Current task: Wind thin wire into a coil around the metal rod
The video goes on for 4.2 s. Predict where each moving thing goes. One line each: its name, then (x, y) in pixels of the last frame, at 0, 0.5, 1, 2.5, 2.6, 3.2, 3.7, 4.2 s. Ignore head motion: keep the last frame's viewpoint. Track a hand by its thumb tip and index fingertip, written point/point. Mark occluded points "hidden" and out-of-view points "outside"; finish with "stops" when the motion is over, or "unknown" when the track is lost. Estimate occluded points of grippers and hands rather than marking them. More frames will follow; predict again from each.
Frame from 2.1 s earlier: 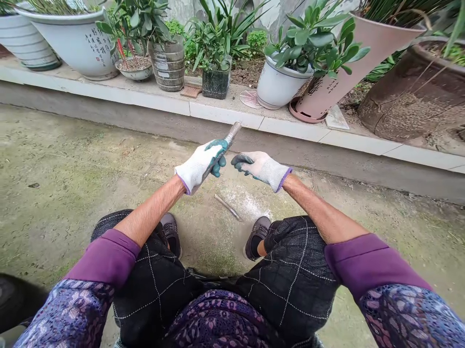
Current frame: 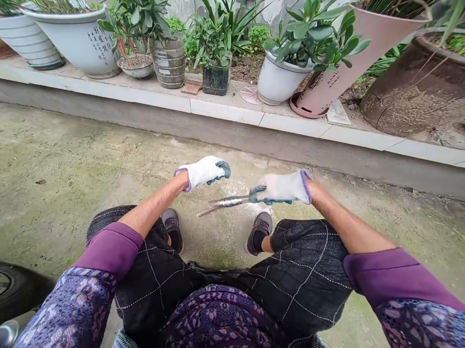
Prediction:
rod wrapped with a silver wire coil: (250, 199) (247, 156) (253, 167) (249, 178) (251, 160) (245, 187) (249, 155) (251, 172)
left hand: (224, 176)/(229, 178) (234, 169)/(241, 171) (226, 181)/(231, 181) (220, 181)/(226, 181) (224, 179)/(232, 179) (219, 179)/(225, 180) (223, 173)/(230, 174) (222, 177)/(227, 178)
right hand: (257, 195)/(261, 200) (250, 159)/(247, 167) (253, 173)/(258, 176) (249, 183)/(254, 184) (251, 167)/(255, 169) (248, 189)/(252, 192) (249, 160)/(251, 164) (252, 177)/(254, 178)

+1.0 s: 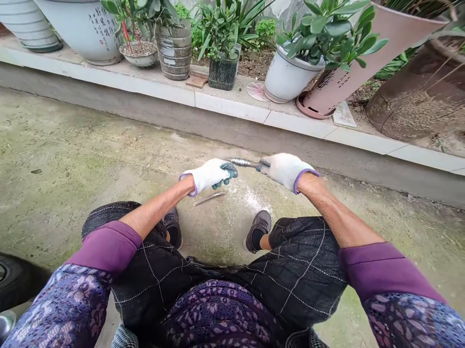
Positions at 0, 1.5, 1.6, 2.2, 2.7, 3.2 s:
rod wrapped with a silver wire coil: (258, 165) (254, 176) (257, 158) (250, 184) (256, 152) (256, 170)
left hand: (230, 178)/(235, 178) (224, 178)/(231, 178) (229, 176)/(237, 176) (223, 176)/(229, 176) (228, 169)/(235, 171) (226, 173)/(231, 175)
right hand: (258, 171)/(263, 174) (253, 181)/(258, 183) (256, 165)/(260, 167) (253, 187)/(256, 190) (256, 158)/(257, 161) (257, 175)/(259, 176)

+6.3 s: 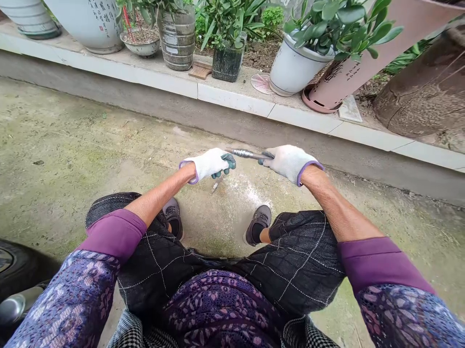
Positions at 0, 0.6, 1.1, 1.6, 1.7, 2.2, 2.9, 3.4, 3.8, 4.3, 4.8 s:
rod wrapped with a silver wire coil: (262, 158) (252, 180) (258, 152) (262, 151) (259, 147) (259, 166) (259, 173) (256, 177) (265, 159) (264, 136) (312, 96)
left hand: (228, 169)/(234, 170) (222, 166)/(230, 166) (226, 166)/(233, 166) (227, 170)/(235, 170) (228, 167)/(237, 167) (226, 171)/(233, 173) (227, 169)/(234, 170) (232, 168)/(240, 170) (235, 171)/(240, 172) (238, 166)/(247, 156) (229, 165)/(234, 166)
right hand: (259, 165)/(263, 166) (255, 185)/(259, 186) (256, 162)/(251, 163) (259, 160)/(262, 162) (258, 153)/(258, 155) (258, 172)/(263, 173) (262, 179)/(265, 180) (257, 185)/(254, 183) (263, 165)/(266, 163) (259, 144)/(261, 145) (305, 118)/(291, 121)

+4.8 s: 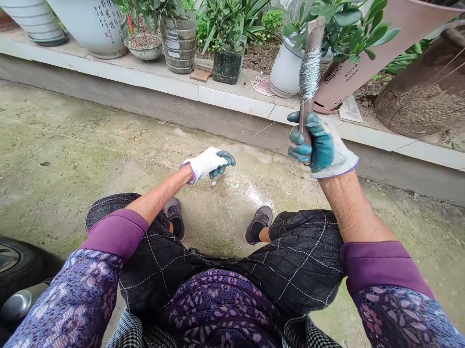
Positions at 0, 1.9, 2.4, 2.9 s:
rod wrapped with a silver wire coil: (308, 97) (262, 156) (264, 144) (258, 168)
left hand: (229, 165)/(234, 166) (228, 166)/(233, 167) (232, 171)/(238, 173) (230, 174)/(233, 174)
right hand: (301, 118)/(289, 122) (260, 170)/(254, 169) (259, 156)/(264, 156) (253, 178)/(260, 175)

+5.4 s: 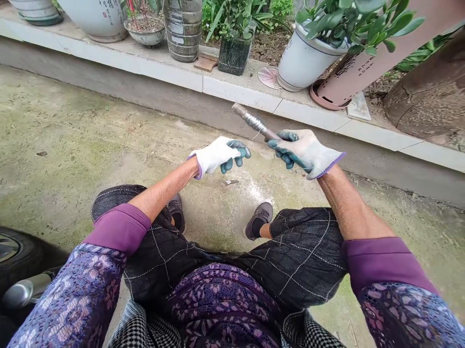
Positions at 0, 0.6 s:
rod wrapped with a silver wire coil: (270, 135) (261, 162)
left hand: (245, 157)/(248, 159) (238, 168)/(241, 169)
right hand: (264, 147)/(266, 147) (260, 171)/(263, 170)

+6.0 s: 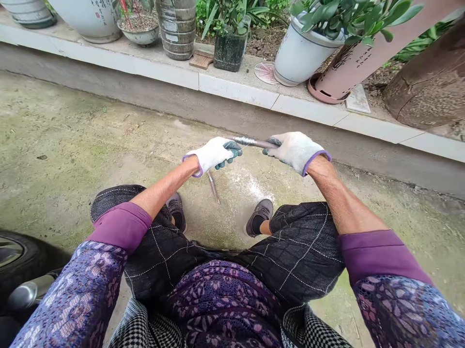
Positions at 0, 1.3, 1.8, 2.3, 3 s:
rod wrapped with a silver wire coil: hidden hidden (257, 158) (267, 139) hidden
left hand: (235, 157)/(242, 155) (232, 168)/(235, 168) (233, 160)/(238, 162) (234, 164)/(240, 164) (234, 167)/(240, 166)

